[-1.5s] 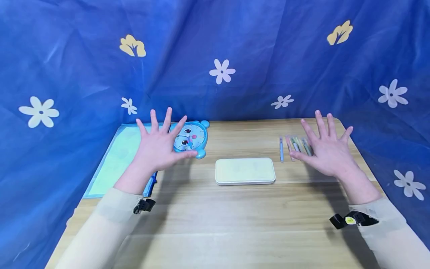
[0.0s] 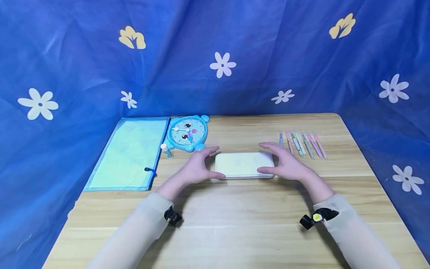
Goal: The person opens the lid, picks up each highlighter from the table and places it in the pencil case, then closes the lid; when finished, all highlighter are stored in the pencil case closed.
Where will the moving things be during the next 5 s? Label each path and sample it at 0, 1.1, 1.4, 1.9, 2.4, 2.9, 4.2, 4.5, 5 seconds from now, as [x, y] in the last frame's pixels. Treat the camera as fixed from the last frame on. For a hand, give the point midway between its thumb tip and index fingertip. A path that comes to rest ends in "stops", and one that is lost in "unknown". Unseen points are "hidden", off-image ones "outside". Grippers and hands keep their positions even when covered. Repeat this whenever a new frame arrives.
white hinged pencil case: [245, 165] [243, 165] [243, 165] [243, 165] [244, 164] [245, 163] [245, 155] stops
right hand: [248, 158] [235, 166] [235, 165] [236, 164] [248, 160] [257, 152] [255, 131] [254, 129] [253, 128]

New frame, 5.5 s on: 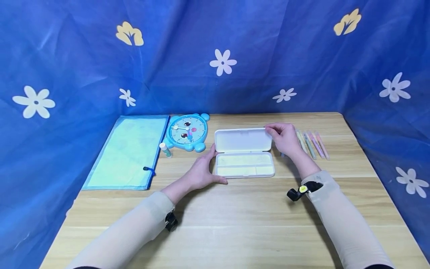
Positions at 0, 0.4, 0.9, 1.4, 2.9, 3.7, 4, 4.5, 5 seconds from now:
blue highlighter: [281, 142] [281, 142] [281, 142] [281, 142] [281, 142] [281, 142] [280, 139] [289, 128] [280, 123]
right hand: [255, 128] [254, 128] [254, 128] [254, 128] [274, 143] [272, 149] [275, 147] [282, 138] [277, 130]

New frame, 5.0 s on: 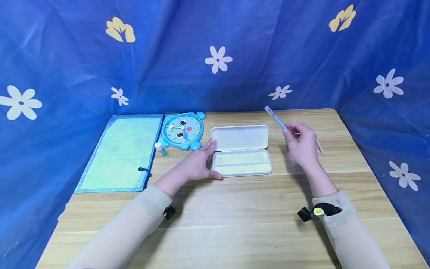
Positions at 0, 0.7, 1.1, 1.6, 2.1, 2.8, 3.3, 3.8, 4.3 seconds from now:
blue highlighter: [277, 120] [251, 138] [242, 149] [238, 158] [238, 161] stops
right hand: [273, 128] [249, 141] [240, 151] [235, 158] [235, 160] [255, 142] [278, 142] [279, 148] [282, 139]

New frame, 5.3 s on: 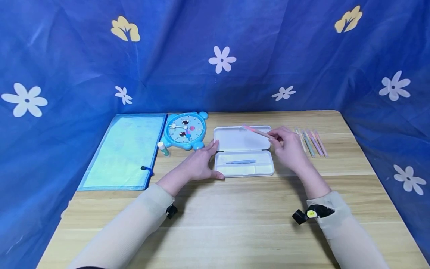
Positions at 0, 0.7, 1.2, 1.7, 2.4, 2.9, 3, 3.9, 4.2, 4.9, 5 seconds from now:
peach pink highlighter: [258, 132] [242, 150] [236, 158] [237, 160] stops
right hand: [259, 136] [241, 151] [236, 158] [237, 159] [241, 153] [261, 141] [266, 139] [289, 145] [288, 146] [286, 144] [286, 142]

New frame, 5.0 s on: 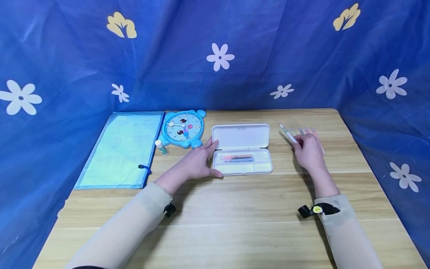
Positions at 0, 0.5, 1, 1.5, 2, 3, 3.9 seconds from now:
green and white highlighter: [290, 136] [275, 135] [251, 143] [238, 153] stops
right hand: [284, 140] [270, 139] [247, 145] [234, 152] [232, 156] [286, 140] [293, 142]

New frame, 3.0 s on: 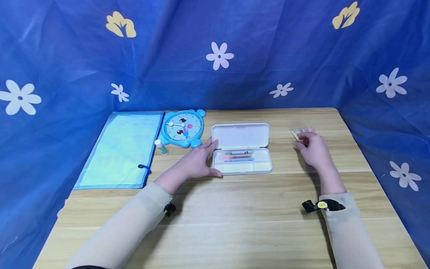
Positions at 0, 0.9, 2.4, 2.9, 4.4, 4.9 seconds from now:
yellow highlighter: [296, 136] [296, 136] [237, 146] [235, 154] stops
right hand: [286, 139] [293, 141] [236, 147] [232, 155] [256, 139] [289, 140]

